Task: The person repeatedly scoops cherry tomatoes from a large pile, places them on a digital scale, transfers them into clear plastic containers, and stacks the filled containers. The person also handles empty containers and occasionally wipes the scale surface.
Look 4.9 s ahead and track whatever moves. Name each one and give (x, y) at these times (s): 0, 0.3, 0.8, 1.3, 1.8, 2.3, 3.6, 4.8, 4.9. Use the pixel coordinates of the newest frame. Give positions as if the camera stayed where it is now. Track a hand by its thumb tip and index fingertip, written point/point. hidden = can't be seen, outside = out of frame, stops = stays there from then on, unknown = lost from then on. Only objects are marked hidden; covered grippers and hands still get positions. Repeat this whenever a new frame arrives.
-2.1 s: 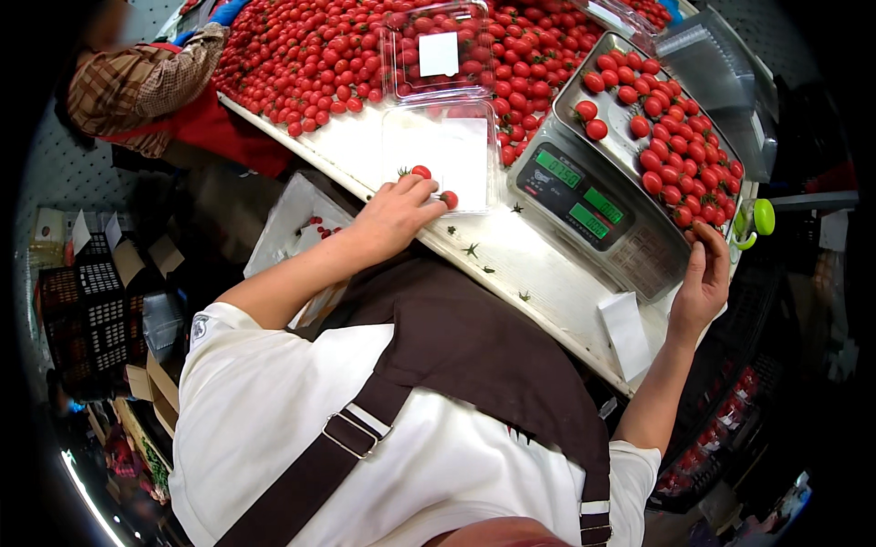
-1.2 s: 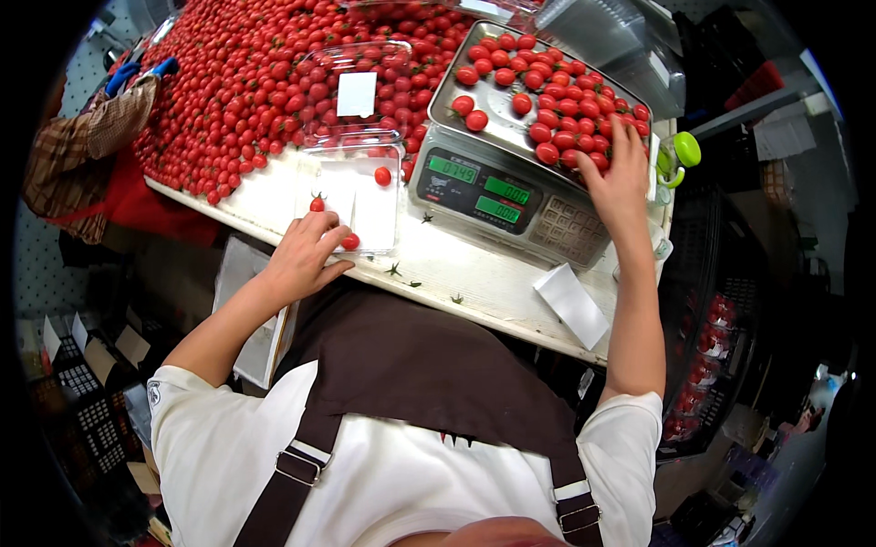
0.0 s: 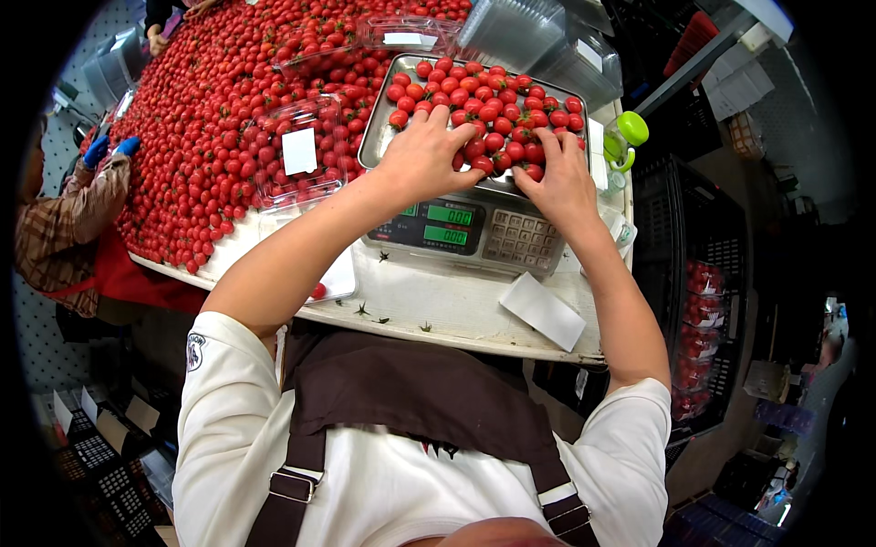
handful of cherry tomatoes: (545, 148) (550, 156) (558, 149) (590, 167) (419, 204) (319, 249) hidden hidden hidden
handful of cherry tomatoes: (458, 142) (464, 145) (465, 142) (432, 136) (307, 177) (289, 256) hidden hidden hidden
handful of cherry tomatoes: hidden hidden hidden hidden hidden hidden (501, 150) (537, 150) (549, 161)
left hand: (479, 175)/(472, 131) (475, 175)/(474, 135) (467, 160)/(478, 134) (439, 150)/(448, 120) (329, 172)/(332, 170) (268, 225)/(279, 218) (466, 168)/(474, 117) (464, 148)/(481, 118) (462, 142)/(478, 116)
right hand: (518, 173)/(539, 133) (533, 173)/(543, 142) (529, 168)/(539, 144) (589, 125)/(581, 125) (405, 168)/(402, 171) (356, 169)/(361, 150) (486, 173)/(499, 123) (518, 144)/(519, 130) (533, 135)/(530, 129)

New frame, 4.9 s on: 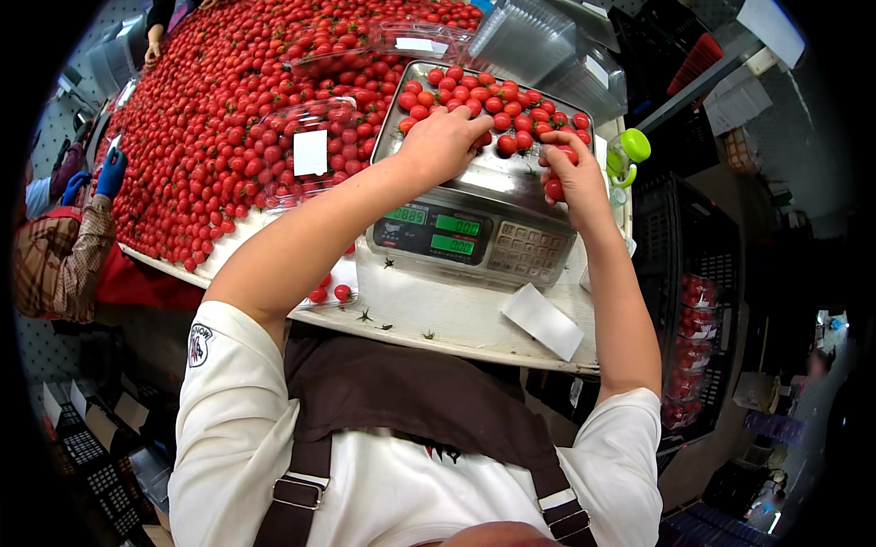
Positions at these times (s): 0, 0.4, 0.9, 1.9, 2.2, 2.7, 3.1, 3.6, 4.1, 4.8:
handful of cherry tomatoes: (557, 175) (538, 174) (348, 235) hidden hidden hidden hidden hidden hidden hidden
handful of cherry tomatoes: (475, 135) (453, 112) (304, 229) hidden hidden hidden hidden hidden hidden hidden
handful of cherry tomatoes: hidden hidden hidden hidden hidden (517, 172) (518, 165) (523, 162) (498, 165) (464, 173)
handful of cherry tomatoes: hidden hidden hidden hidden hidden (471, 157) (476, 149) (481, 154) (469, 147) (396, 142)
left hand: (472, 152)/(489, 127) (463, 117)/(467, 94) (315, 231)/(309, 207) (425, 144)/(416, 99) (478, 149)/(470, 106) (474, 183)/(480, 124) (476, 176)/(479, 134) (483, 177)/(492, 142) (469, 160)/(484, 135) (407, 151)/(404, 134)
right hand: (543, 149)/(540, 142) (532, 139)/(527, 134) (336, 228)/(343, 213) (550, 132)/(562, 104) (500, 152)/(506, 121) (498, 200)/(518, 144) (504, 183)/(512, 141) (511, 175)/(512, 152) (486, 180)/(499, 155) (445, 171)/(447, 166)

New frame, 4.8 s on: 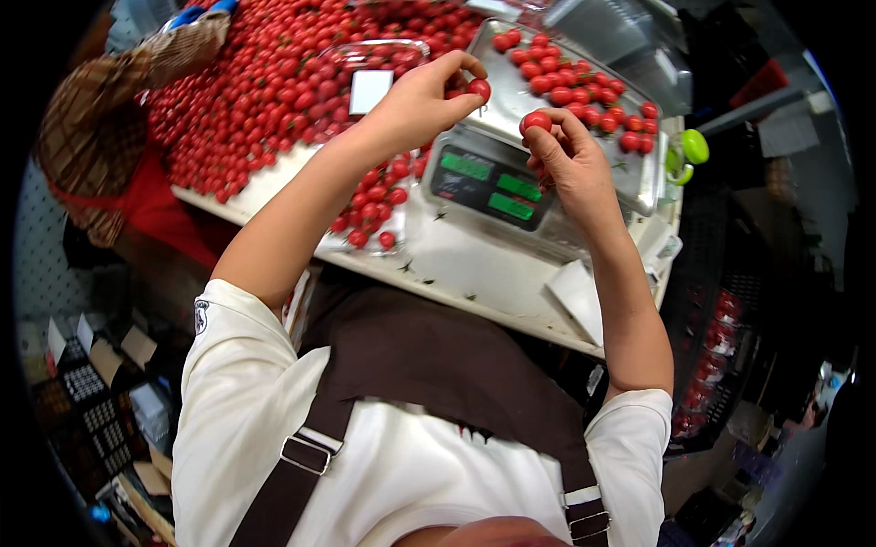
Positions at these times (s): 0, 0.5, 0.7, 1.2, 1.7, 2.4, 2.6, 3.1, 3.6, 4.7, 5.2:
handful of cherry tomatoes: (538, 137) (380, 181) hidden hidden hidden hidden hidden hidden hidden hidden hidden
handful of cherry tomatoes: (472, 93) (346, 181) hidden hidden hidden hidden hidden hidden hidden hidden hidden
double handful of cherry tomatoes: hidden hidden hidden (565, 130) (565, 130) (574, 135) (581, 130) (591, 106) (429, 111) (353, 190) hidden
small handful of cherry tomatoes: hidden hidden hidden hidden hidden hidden hidden hidden (517, 63) (513, 56) (542, 74)
left hand: (483, 103)/(479, 87) (329, 153)/(339, 143) (306, 126)/(317, 121) (376, 115)/(382, 107) (370, 102)/(372, 95) (535, 143)/(546, 86) (556, 149)/(580, 98) (586, 120)/(594, 87) (433, 136)/(432, 77) (307, 194)/(311, 182) (313, 191)/(318, 179)
right hand: (524, 130)/(523, 126) (450, 120)/(461, 91) (574, 65)/(589, 41) (603, 126)/(611, 95) (593, 139)/(594, 112) (590, 174)/(623, 125) (581, 159)/(602, 115) (590, 121)/(597, 101) (448, 140)/(453, 96) (508, 67)/(509, 33) (537, 79)/(542, 57)

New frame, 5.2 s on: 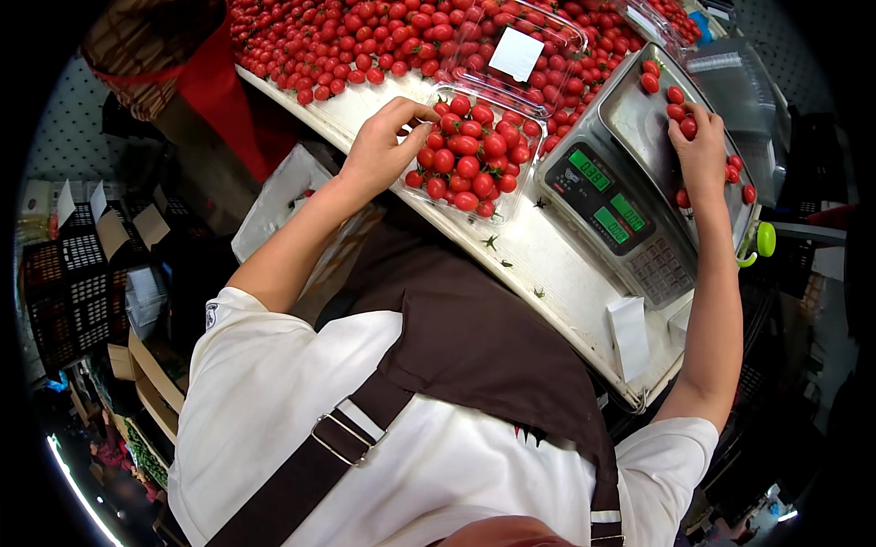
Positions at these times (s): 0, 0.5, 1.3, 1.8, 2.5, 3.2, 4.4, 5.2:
small handful of cherry tomatoes: (682, 116) (459, 139) hidden hidden hidden hidden hidden hidden
few cherry tomatoes: hidden (656, 82) (656, 82) (654, 98) (498, 129) hidden hidden hidden
left hand: (423, 128)/(433, 118) (431, 117)/(437, 102) (459, 172)/(474, 144) (413, 150)/(418, 126) (452, 162)/(458, 132) (501, 148)/(510, 121) (509, 141)/(510, 133) (492, 114)/(500, 99)
right hand: (674, 118)/(685, 100) (453, 160)/(454, 123) (657, 159)/(703, 119) (639, 94)/(645, 75) (485, 138)/(497, 113) (667, 180)/(665, 163) (704, 213)/(701, 197) (723, 154)/(745, 149)

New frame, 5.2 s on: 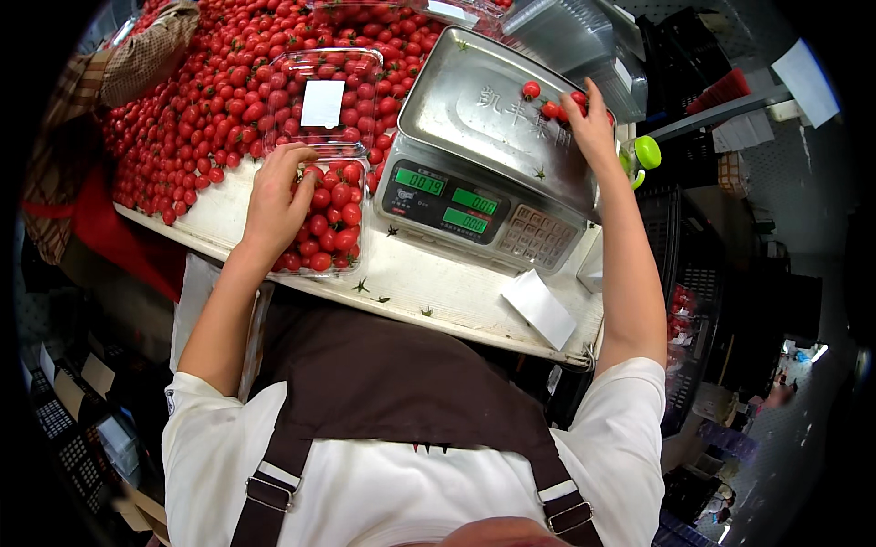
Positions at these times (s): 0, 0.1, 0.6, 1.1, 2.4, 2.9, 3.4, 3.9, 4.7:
clear plastic clamshell container: (320, 181) (320, 181) (320, 181) (320, 181) (320, 181) (314, 187) (313, 182) (423, 95) (514, 100)
small bunch of cherry tomatoes: (561, 107) (546, 93) (499, 90) (310, 213) hidden hidden hidden hidden hidden
single cherry tomato: (610, 119) (610, 119) (610, 119) (610, 119) (566, 108) hidden hidden hidden hidden
left hand: (310, 173)/(313, 156) (294, 180)/(296, 162) (231, 206)/(231, 192) (249, 211)/(251, 198) (262, 204)/(253, 183) (269, 183)/(271, 177) (256, 190)/(257, 168) (343, 92)/(341, 65) (383, 154)/(394, 150)
right hand: (561, 97)/(587, 80) (521, 91)/(548, 66) (466, 98)/(477, 89) (311, 248)/(289, 213) (549, 109)/(548, 97) (372, 220)/(373, 198) (377, 218)/(375, 190) (523, 106)/(506, 79) (643, 164)/(638, 152)

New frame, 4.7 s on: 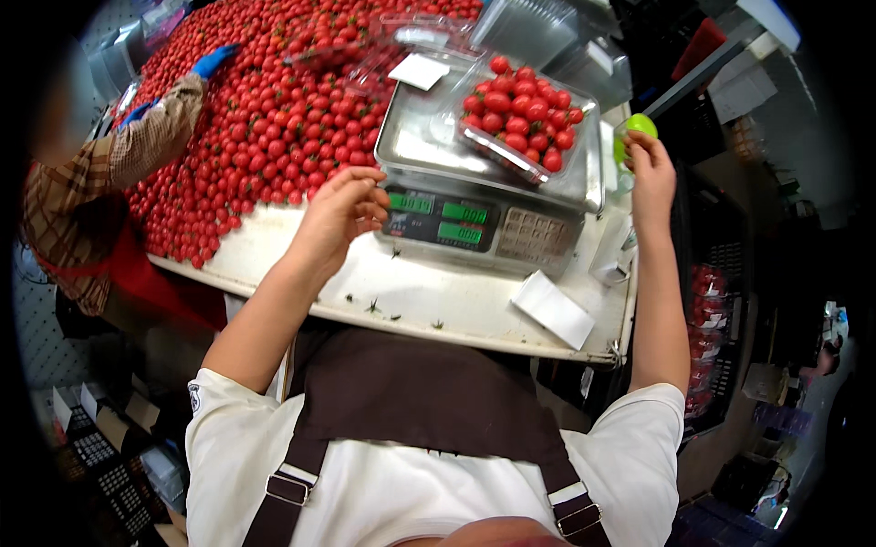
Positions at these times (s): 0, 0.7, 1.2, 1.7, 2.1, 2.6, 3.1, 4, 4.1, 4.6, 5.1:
single cherry tomato: hidden hidden hidden hidden hidden (276, 78) (457, 74) hidden hidden hidden hidden
left hand: (369, 182)/(381, 176) (506, 51)/(501, 32) (554, 128)/(535, 96) (540, 142)/(545, 94) (295, 86)/(289, 76) (282, 73)/(279, 76) (453, 83)/(457, 62) (363, 110)/(368, 100) (341, 112)/(343, 105) (478, 130)/(472, 105) (539, 129)/(549, 106)
right hand: (635, 144)/(629, 134) (678, 225)/(672, 213) (647, 234)/(640, 228) (645, 238)/(638, 234) (653, 258)/(644, 253) (650, 258)/(642, 254) (640, 266)/(632, 261) (633, 278)/(624, 272) (631, 277)/(622, 273) (601, 260)/(593, 252) (604, 274)/(597, 266)

